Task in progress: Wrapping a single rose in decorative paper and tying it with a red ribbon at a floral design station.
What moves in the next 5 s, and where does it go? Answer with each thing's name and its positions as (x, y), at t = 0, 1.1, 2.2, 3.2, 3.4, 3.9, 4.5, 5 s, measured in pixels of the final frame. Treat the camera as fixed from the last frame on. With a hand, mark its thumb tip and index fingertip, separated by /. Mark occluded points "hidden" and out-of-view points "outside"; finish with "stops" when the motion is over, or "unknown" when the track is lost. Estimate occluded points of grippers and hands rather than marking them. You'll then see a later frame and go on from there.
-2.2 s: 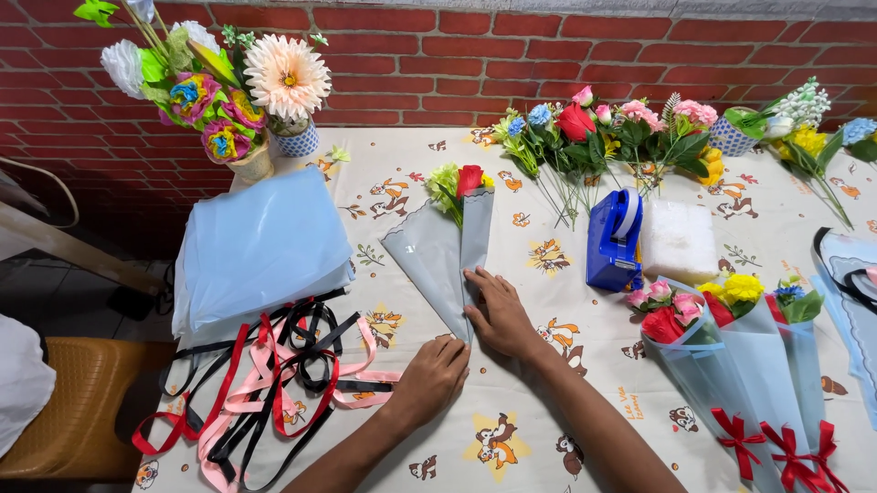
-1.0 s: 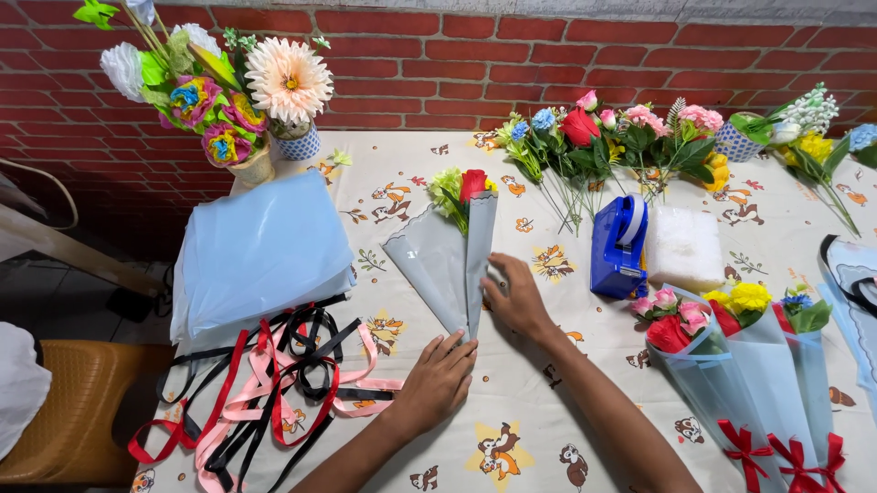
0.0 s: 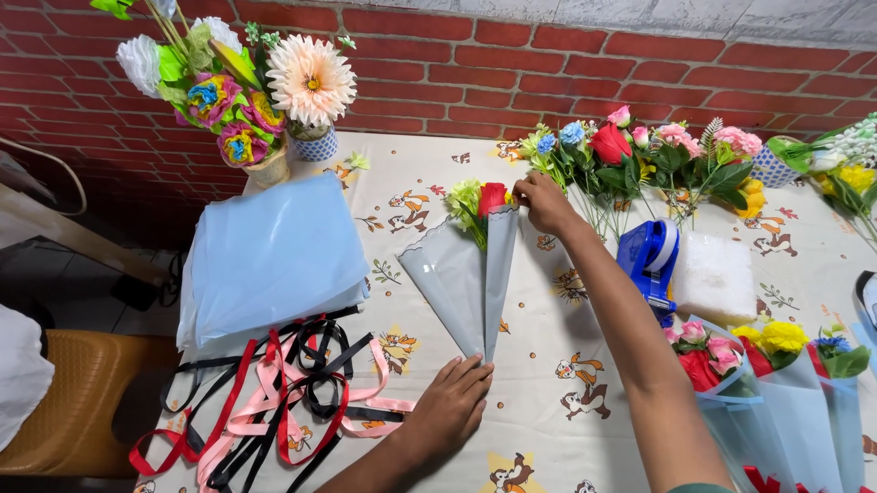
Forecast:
red rose bouquet in pale blue wrapping paper: (474, 267) (478, 283) (491, 266) (493, 267) (494, 269) (491, 269) (493, 270) (497, 278)
left hand: (483, 401)/(493, 377) (490, 382)/(472, 347) (491, 386)/(497, 353) (496, 382)/(498, 357) (492, 382)/(481, 350) (490, 382)/(467, 339) (502, 380)/(505, 386) (508, 393)/(514, 401)
right hand: (520, 197)/(518, 202) (488, 344)/(487, 314) (498, 343)/(499, 322) (495, 334)/(507, 311) (496, 335)/(518, 299) (497, 336)/(533, 291) (498, 331)/(519, 303) (487, 341)/(502, 312)

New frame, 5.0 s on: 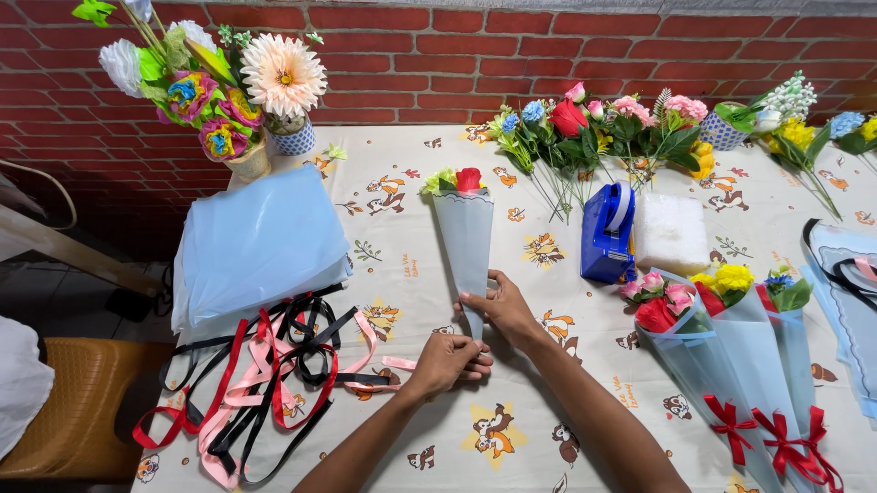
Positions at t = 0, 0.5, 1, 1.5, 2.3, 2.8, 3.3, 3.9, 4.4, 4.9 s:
red rose bouquet in pale blue wrapping paper: (466, 241) (475, 239) (476, 248) (471, 254) (466, 257) (469, 255) (482, 247) (466, 261) (455, 273) (457, 277)
left hand: (482, 343)/(489, 351) (481, 337)/(487, 343) (481, 345)/(479, 350) (484, 338)/(482, 338) (483, 340)/(481, 336) (490, 354)/(488, 357) (489, 364)/(486, 351) (462, 289)/(424, 263) (458, 302)/(420, 276) (458, 303)/(424, 293)
right hand: (460, 298)/(475, 275) (464, 292)/(476, 280) (462, 285)/(463, 287) (464, 293)/(466, 291) (468, 298)/(466, 300) (467, 292)/(478, 304) (480, 284)/(485, 294) (517, 316)/(509, 305) (522, 315)/(513, 301) (523, 315)/(516, 302)

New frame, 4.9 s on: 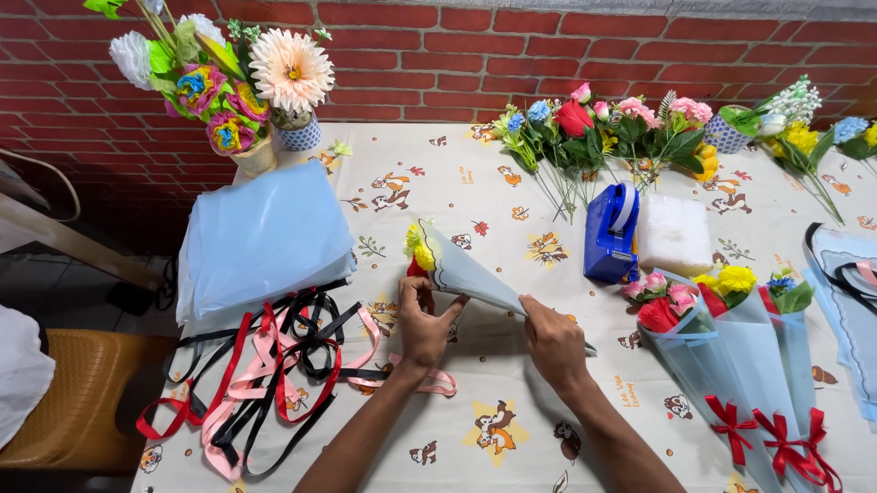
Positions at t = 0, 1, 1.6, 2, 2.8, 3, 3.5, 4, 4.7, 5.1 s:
red rose bouquet in pale blue wrapping paper: (463, 274) (447, 287) (443, 264) (441, 263) stops
left hand: (464, 300)/(431, 289) (449, 304)/(441, 302) (428, 257)/(426, 256) (430, 253)/(426, 250) (429, 240)/(424, 249) (428, 235)/(419, 248) (420, 240)/(415, 246) (430, 249)/(428, 252) (433, 260)/(429, 252) (431, 258)/(429, 254)
right hand: (529, 313)/(521, 300) (525, 322)/(526, 314) (550, 311)/(547, 303) (554, 305)/(550, 302) (550, 314)/(550, 310) (551, 313)/(549, 309) (554, 318)/(555, 314) (554, 313)/(546, 303) (555, 313)/(549, 302) (554, 313)/(552, 307)

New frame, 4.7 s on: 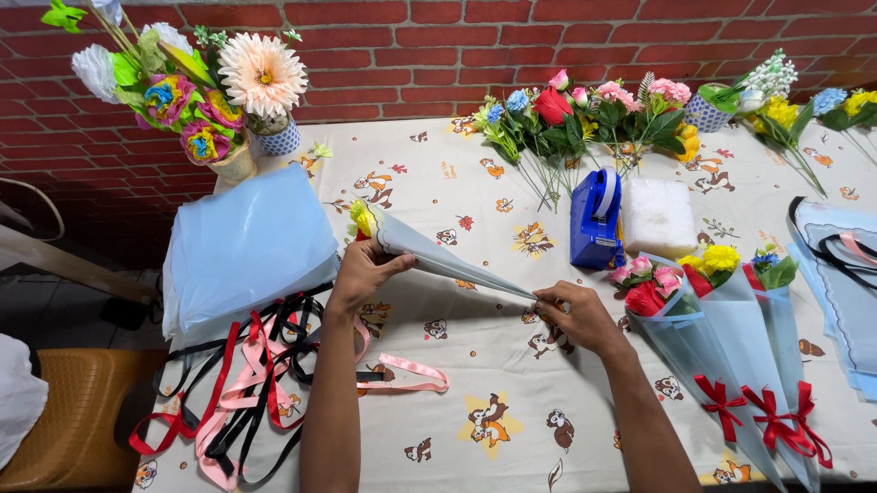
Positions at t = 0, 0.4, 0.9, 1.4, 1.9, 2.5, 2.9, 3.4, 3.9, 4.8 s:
red rose bouquet in pale blue wrapping paper: (422, 253) (422, 256) (442, 268) (451, 266) (431, 264) (421, 259) (419, 257) (422, 259) (424, 260) (427, 264)
left hand: (414, 259)/(410, 252) (412, 258)/(410, 254) (438, 260)/(436, 261) (452, 267)/(451, 265) (421, 256)/(421, 255) (409, 252)/(408, 250) (410, 254)/(409, 252) (412, 254)/(411, 252) (411, 252)/(410, 251) (419, 257)/(417, 255)
right hand: (540, 305)/(534, 294) (539, 305)/(538, 299) (515, 315)/(515, 294) (508, 311)/(509, 303) (517, 307)/(515, 297) (537, 306)/(526, 291) (538, 303)/(538, 300) (547, 299)/(545, 299) (575, 277)/(577, 277) (606, 231)/(607, 235)

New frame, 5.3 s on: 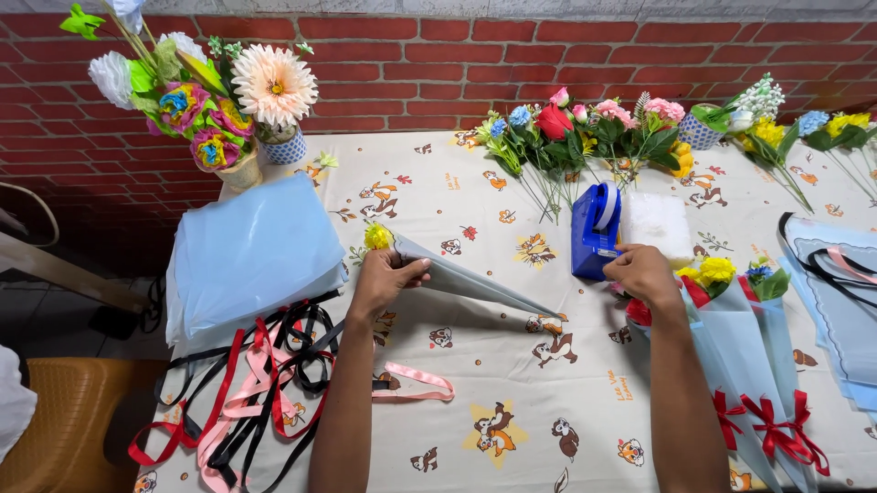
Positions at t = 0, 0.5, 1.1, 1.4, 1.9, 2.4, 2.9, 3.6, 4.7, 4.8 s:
red rose bouquet in pale blue wrapping paper: (438, 271) (477, 282) (478, 283) (477, 282) (473, 281) (470, 281) (471, 279) (470, 275) (471, 282) (471, 283)
left hand: (430, 265)/(427, 263) (477, 278)/(474, 274) (480, 281)/(479, 280) (477, 272)/(476, 279) (475, 271)/(472, 280) (479, 276)/(472, 279) (476, 279)/(478, 278) (483, 289)/(481, 278) (470, 273)/(465, 271) (469, 272)/(465, 271)
right hand: (604, 270)/(606, 268) (486, 257)/(481, 245) (482, 282)/(477, 286) (481, 275)/(477, 275) (472, 274)/(470, 269) (467, 271)/(466, 267) (473, 267)/(473, 264) (482, 265)/(492, 254) (486, 302)/(472, 269) (487, 301)/(473, 268)

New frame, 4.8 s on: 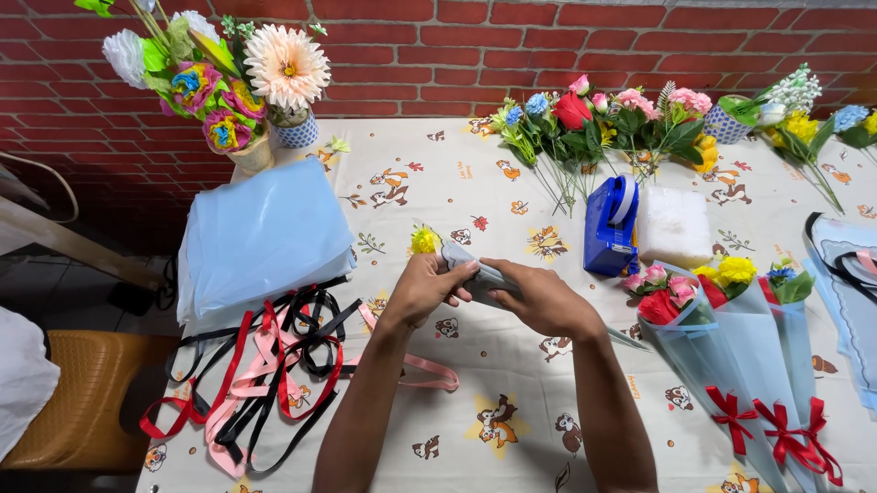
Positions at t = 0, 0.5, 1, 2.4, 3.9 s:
red rose bouquet in pale blue wrapping paper: (478, 277) (480, 276) (508, 257) (416, 256) (404, 261)
left hand: (477, 265)/(472, 264) (479, 275)/(474, 266) (405, 229)/(404, 218) (399, 233)/(362, 192) (387, 236)/(367, 203)
right hand: (493, 295)/(481, 261) (494, 296)/(479, 262) (516, 266)/(502, 247) (482, 350)/(484, 345) (475, 366)/(467, 349)

